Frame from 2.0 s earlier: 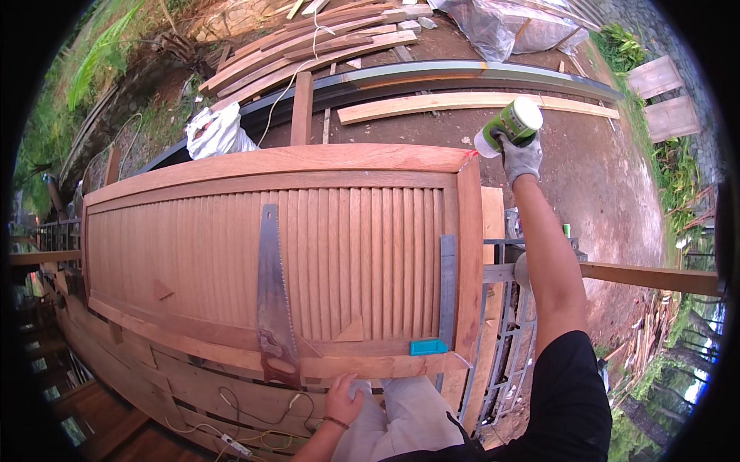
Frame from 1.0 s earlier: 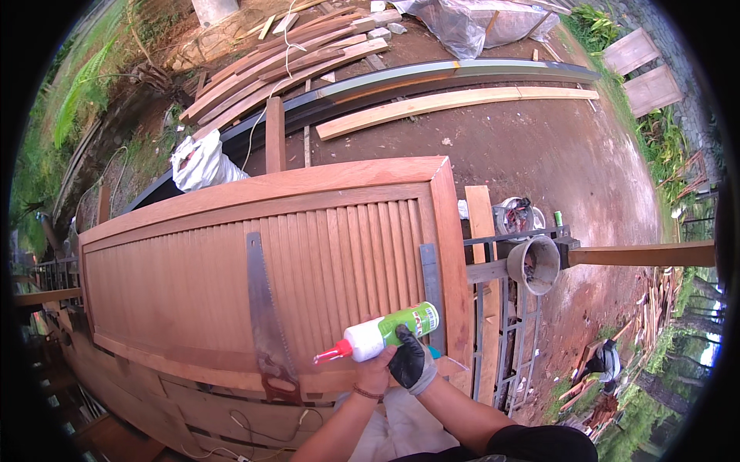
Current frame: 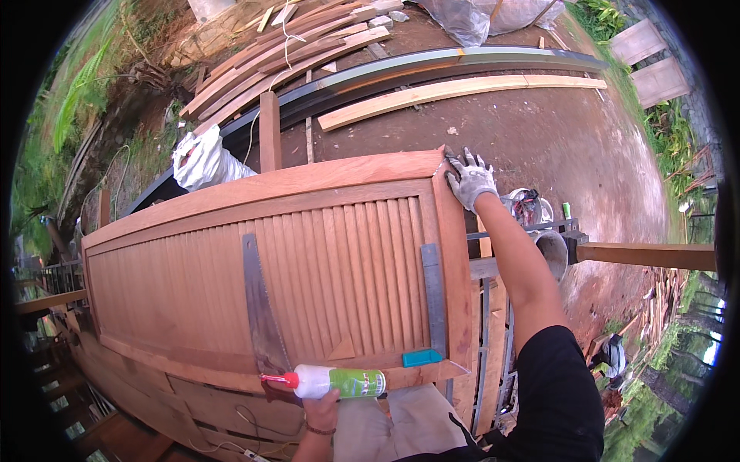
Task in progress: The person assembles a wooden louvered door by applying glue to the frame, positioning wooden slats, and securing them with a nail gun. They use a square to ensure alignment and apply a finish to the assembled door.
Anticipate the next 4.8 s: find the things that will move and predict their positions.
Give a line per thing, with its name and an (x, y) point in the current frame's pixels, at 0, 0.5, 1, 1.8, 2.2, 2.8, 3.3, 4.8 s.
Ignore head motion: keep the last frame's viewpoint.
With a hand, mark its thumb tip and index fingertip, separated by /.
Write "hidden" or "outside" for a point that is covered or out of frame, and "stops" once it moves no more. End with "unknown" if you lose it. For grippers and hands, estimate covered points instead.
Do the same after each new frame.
white glue bottle with green label and red nozzle: (332, 382) (342, 385) (337, 392) (313, 419) (281, 430) (196, 432) (165, 395) (161, 391)
blue tin can of sawdust: hidden hidden hidden (209, 379) (209, 379) (209, 379) (209, 379) (209, 423)
left hand: (337, 390)/(320, 370) (346, 391)/(331, 369) (346, 397)/(329, 375) (369, 397)/(348, 375) (337, 399)/(323, 381) (233, 423)/(215, 404) (248, 417)/(247, 410) (232, 427)/(232, 422)
right hand: (449, 175)/(450, 151) (434, 197)/(433, 172) (438, 182)/(446, 156) (453, 182)/(450, 157) (368, 374)/(358, 341) (262, 412)/(254, 388) (204, 383)/(189, 360) (246, 421)/(241, 401)

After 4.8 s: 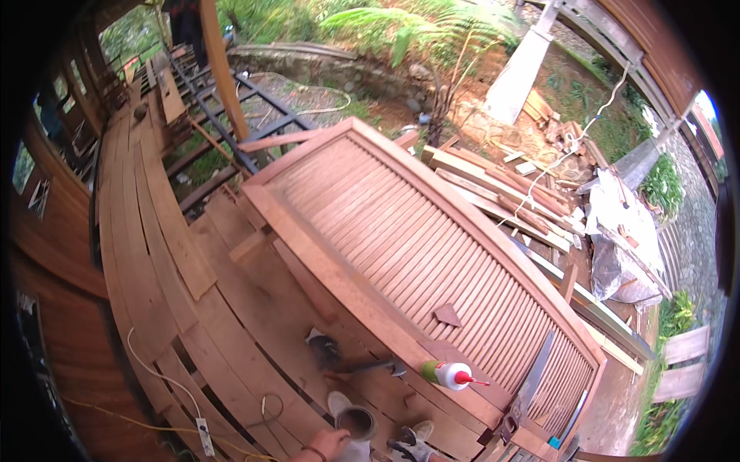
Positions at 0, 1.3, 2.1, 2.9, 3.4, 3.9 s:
blue tin can of sawdust: (355, 427) (474, 423) (470, 424) (514, 438) (485, 434) (458, 445)
left hand: (349, 441)/(348, 435) (462, 434)/(461, 425) (472, 425)/(479, 412) (518, 443)/(524, 433) (485, 429)/(483, 421) (456, 448)/(456, 443)
right hand: (395, 444)/(399, 423) (473, 417)/(479, 391) (459, 426)/(484, 390) (477, 445)/(527, 413) (470, 434)/(505, 404) (451, 437)/(463, 423)

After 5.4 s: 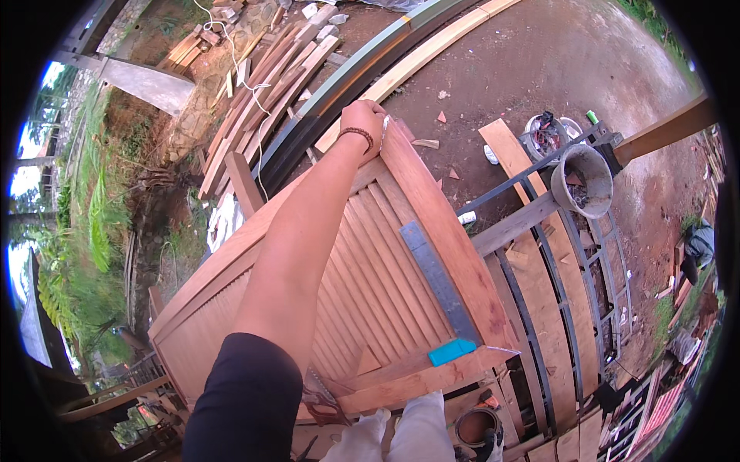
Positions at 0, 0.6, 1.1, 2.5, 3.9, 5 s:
blue tin can of sawdust: hidden hidden hidden hidden (364, 393) (410, 364)
left hand: (382, 116)/(384, 116) (377, 120)/(378, 122) (377, 136)/(373, 137) (362, 197)/(364, 189) (371, 411)/(375, 400) (378, 363)/(378, 358)

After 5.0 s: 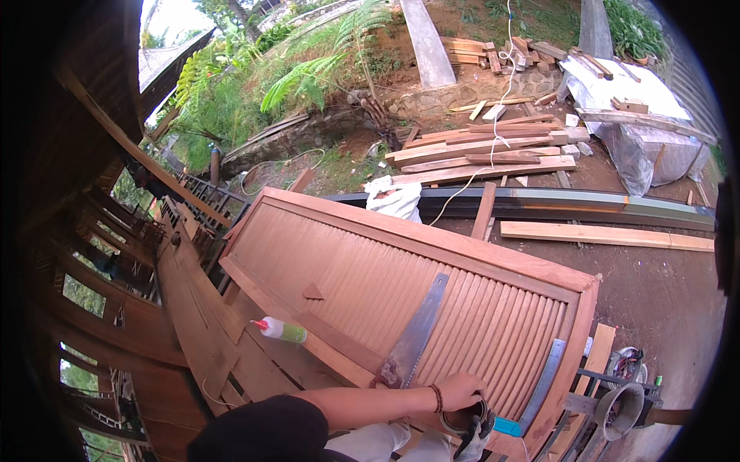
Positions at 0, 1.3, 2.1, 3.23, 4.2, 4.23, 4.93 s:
blue tin can of sawdust: (465, 416) (500, 394) (449, 369) (451, 382) (436, 392) (437, 391) (408, 406)
left hand: (477, 397)/(479, 394) (537, 331)/(545, 310) (453, 396)/(446, 358) (453, 411)/(446, 369) (439, 420)/(436, 380) (441, 419)/(437, 379) (408, 434)/(407, 391)
right hand: (467, 420)/(487, 410) (509, 405)/(522, 394) (577, 299)/(587, 280) (574, 294)/(590, 281) (577, 284)/(596, 280) (583, 286)/(602, 286) (533, 449)/(536, 444)

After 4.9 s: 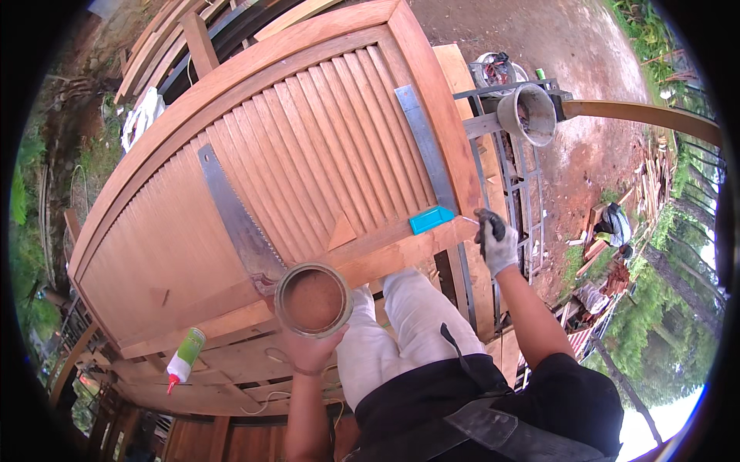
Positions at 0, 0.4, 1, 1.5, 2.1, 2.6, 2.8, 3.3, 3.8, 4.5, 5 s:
blue tin can of sawdust: (313, 301) (342, 314) (344, 310) (388, 311) (385, 307) (383, 304) (377, 302) (390, 281) (358, 307) (352, 314) (341, 316)
left hand: (347, 326)/(296, 289) (365, 352)/(321, 310) (348, 347)/(312, 320) (370, 359)/(354, 324) (372, 361)/(355, 325) (368, 356)/(342, 318) (369, 349)/(343, 310) (391, 331)/(384, 283) (369, 349)/(362, 302) (363, 357)/(355, 311) (352, 359)/(339, 315)
right hand: (482, 218)/(480, 209) (412, 293)/(424, 268) (382, 338)/(369, 326) (362, 332)/(354, 325) (368, 316)/(359, 312) (390, 327)/(378, 322) (393, 316)/(382, 308) (456, 266)/(451, 256) (461, 229)/(481, 214) (435, 225)/(467, 206) (451, 214)/(482, 202)

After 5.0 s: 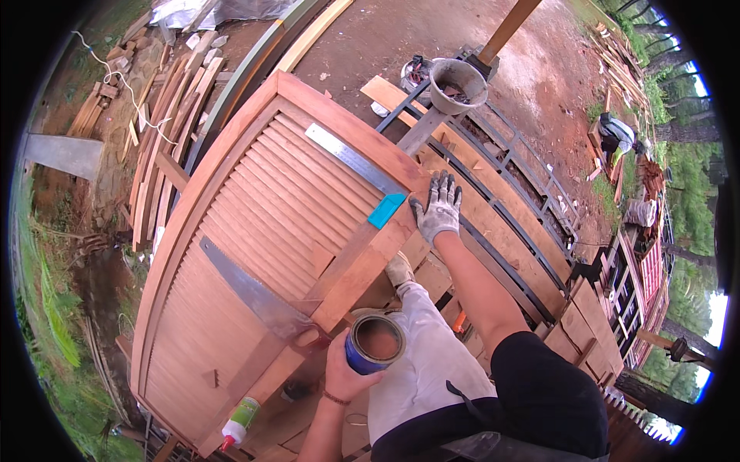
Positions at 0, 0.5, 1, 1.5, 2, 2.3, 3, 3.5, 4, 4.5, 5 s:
blue tin can of sawdust: (373, 344) (376, 357) (372, 353) (347, 417) outside (301, 453) (218, 354) stops
steel try square with teal handle: (361, 166) (361, 166) (361, 166) (361, 166) (361, 166) (361, 166) (361, 166) (361, 166) (360, 160) (359, 158) (397, 138)
left hand: (382, 373)/(348, 332) (387, 382)/(352, 344) (389, 373)/(344, 335) (383, 408)/(326, 409) (359, 447)/(313, 459) (347, 444)/(321, 449) (464, 416)/(467, 411) (425, 439)/(421, 435) (422, 438)/(418, 433) (429, 431)/(427, 426) (462, 410)/(460, 406)
right hand: (413, 202)/(435, 177) (418, 207)/(435, 180) (437, 192)/(445, 170) (404, 211)/(408, 207) (352, 456)/(293, 442) (313, 437)/(260, 425) (229, 343)/(195, 320) (373, 178)/(377, 166) (397, 218)/(371, 203) (390, 214)/(372, 207) (394, 202)/(385, 197)

